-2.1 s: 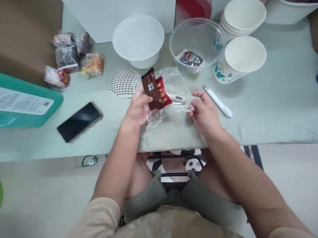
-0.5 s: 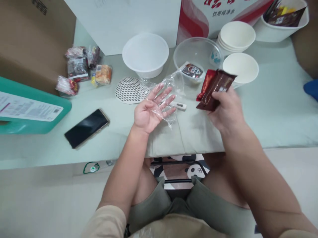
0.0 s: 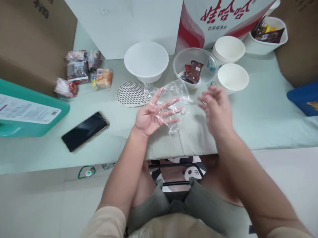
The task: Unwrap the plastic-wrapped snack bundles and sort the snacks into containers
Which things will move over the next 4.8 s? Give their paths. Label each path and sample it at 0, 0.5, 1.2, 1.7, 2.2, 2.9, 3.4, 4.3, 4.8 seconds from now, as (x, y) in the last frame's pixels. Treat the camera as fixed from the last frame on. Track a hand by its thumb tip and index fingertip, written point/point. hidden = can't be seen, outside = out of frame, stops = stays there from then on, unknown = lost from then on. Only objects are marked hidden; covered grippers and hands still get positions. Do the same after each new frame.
clear plastic wrap: (169, 104) (181, 106) (180, 120) (172, 114) (177, 112) (182, 112) (170, 112) (181, 117) (184, 114)
left hand: (160, 111)/(164, 87) (171, 115)/(160, 89) (176, 114)/(173, 104) (163, 108)/(160, 100) (161, 103)/(157, 100) (160, 102)/(156, 99) (153, 100)/(152, 95) (170, 119)/(167, 102) (167, 111)/(168, 110)
right hand: (204, 92)/(207, 87) (200, 104)/(196, 106) (197, 109)/(193, 107) (191, 113)/(191, 111) (201, 102)/(200, 102) (220, 98)/(218, 98) (197, 106)/(190, 111) (194, 110)/(190, 105) (200, 105)/(196, 99)

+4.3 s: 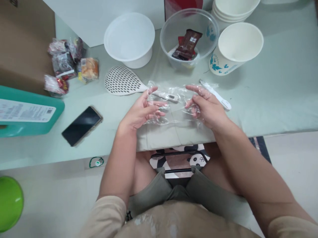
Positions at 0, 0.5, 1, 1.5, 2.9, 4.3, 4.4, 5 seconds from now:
clear plastic wrap: (174, 104) (176, 101) (175, 95) (172, 99) (173, 93) stops
left hand: (160, 107)/(158, 88) (156, 99)/(159, 98) (147, 91)/(148, 92) (143, 99)/(143, 96) (157, 100)/(153, 93) (152, 98)/(147, 98) (151, 98)/(148, 98) (149, 89)/(148, 100)
right hand: (187, 95)/(184, 89) (194, 87)/(190, 81) (194, 91)/(194, 85) (193, 94)/(190, 93) (189, 93)/(195, 93) (201, 82)/(197, 88) stops

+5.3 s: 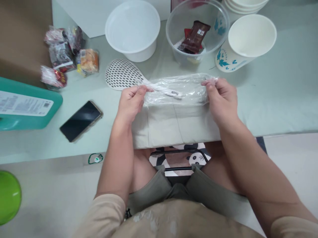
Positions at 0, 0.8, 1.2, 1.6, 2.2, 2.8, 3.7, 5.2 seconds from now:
clear plastic wrap: (176, 90) (174, 86) (179, 82) (179, 89) (177, 94) (169, 98) (168, 108) (177, 107)
left hand: (148, 82)/(150, 94) (148, 85)/(145, 91) (151, 89)/(145, 86) (162, 97)/(156, 86) (158, 89)/(154, 95) (152, 87)/(147, 93) (151, 88)/(148, 93) (169, 100)/(158, 107)
right hand: (205, 82)/(200, 88) (200, 82)/(198, 91) (208, 79)/(211, 87) (200, 88)/(211, 72) (195, 84)/(196, 91) (190, 106)/(190, 103) (191, 132)/(185, 145) (193, 112)/(189, 120)

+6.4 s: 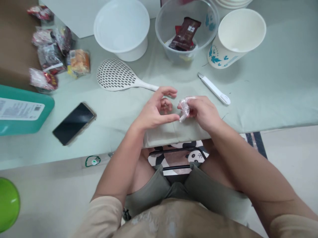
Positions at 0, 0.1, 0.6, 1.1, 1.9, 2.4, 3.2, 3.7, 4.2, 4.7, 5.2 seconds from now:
clear plastic wrap: (184, 109) (185, 107) (182, 107) (178, 106) (175, 103) (170, 97) (185, 86) (229, 46) stops
plastic-wrapped orange and yellow snack bundle: (79, 62) (79, 62) (79, 62) (79, 62) (79, 62) (79, 62) (79, 62) (79, 62) (79, 62) (82, 68) (68, 63)
left hand: (181, 117)/(175, 98) (183, 123)/(181, 100) (183, 112)/(183, 109) (185, 102)/(181, 98) (183, 109)/(185, 100) (177, 101)/(175, 94) (175, 103)/(178, 89) (172, 95)/(170, 94) (84, 83)/(91, 86) (56, 95)/(64, 95) (46, 95)/(67, 98)
right hand: (184, 102)/(182, 112) (184, 101)/(183, 110) (178, 100)/(182, 111) (176, 115)/(175, 121) (175, 102)/(176, 117) (174, 99)/(178, 100) (186, 88)/(180, 85) (242, 52)/(263, 16) (163, 102)/(169, 108) (89, 81)/(72, 62) (75, 82)/(48, 55)

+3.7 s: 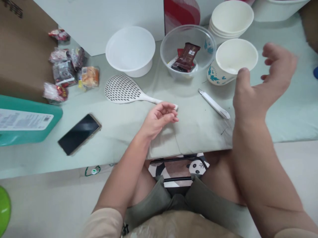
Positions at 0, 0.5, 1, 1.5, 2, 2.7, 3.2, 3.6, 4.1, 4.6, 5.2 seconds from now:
plastic-wrapped orange and yellow snack bundle: (89, 77) (89, 77) (92, 82) (81, 79) (144, 115) (160, 103) (162, 104) (163, 103) (159, 102) (150, 97) (142, 95)
white utility knife: (215, 104) (215, 104) (215, 104) (215, 104) (215, 104) (198, 107) (179, 113) (179, 113) (174, 112) (169, 116) (166, 119)
left hand: (176, 113)/(174, 110) (96, 99)/(101, 101) (69, 108)/(76, 108) (60, 109)/(78, 111) (139, 103)/(147, 99) (147, 91)/(159, 87) (151, 94)/(161, 85) (153, 92)/(162, 84) (148, 90)/(158, 83) (133, 88)/(143, 77) (122, 87)/(132, 76)
right hand: (239, 75)/(256, 49) (167, 117)/(172, 122) (98, 93)/(84, 77) (87, 97)/(66, 74) (183, 111)/(183, 100) (200, 110)/(194, 113) (179, 122)/(174, 111) (179, 121)/(170, 111) (176, 124)/(167, 113) (172, 127)/(163, 116) (170, 130)/(160, 120)

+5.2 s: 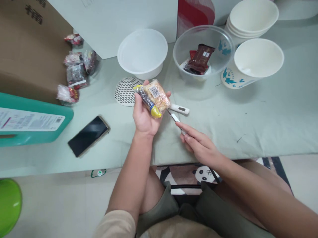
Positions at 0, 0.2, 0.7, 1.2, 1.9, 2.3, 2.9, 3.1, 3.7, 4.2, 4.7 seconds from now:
plastic-wrapped orange and yellow snack bundle: (153, 98) (151, 97) (149, 98) (171, 103) (187, 108) (188, 119) (189, 124) (187, 130) (187, 149) (178, 114) (176, 115)
white utility knife: (177, 123) (177, 123) (214, 106) (217, 108) (219, 114) stops
left hand: (134, 90)/(143, 78) (130, 90)/(142, 78) (128, 90)/(146, 79) (160, 94)/(171, 93) (177, 101)/(185, 93) (187, 108)/(193, 99) (194, 131)/(194, 105) (193, 139)/(194, 108) (186, 143)/(200, 140) (177, 116)/(183, 101) (173, 112)/(175, 97)
right hand: (183, 135)/(171, 124) (182, 136)/(170, 125) (216, 115)/(214, 106) (216, 115)/(217, 107) (206, 118)/(206, 113) (193, 122)/(191, 118) (191, 131)/(202, 135) (192, 132)/(204, 140) (207, 120)/(214, 132) (181, 129)/(181, 121) (188, 131)/(188, 133)

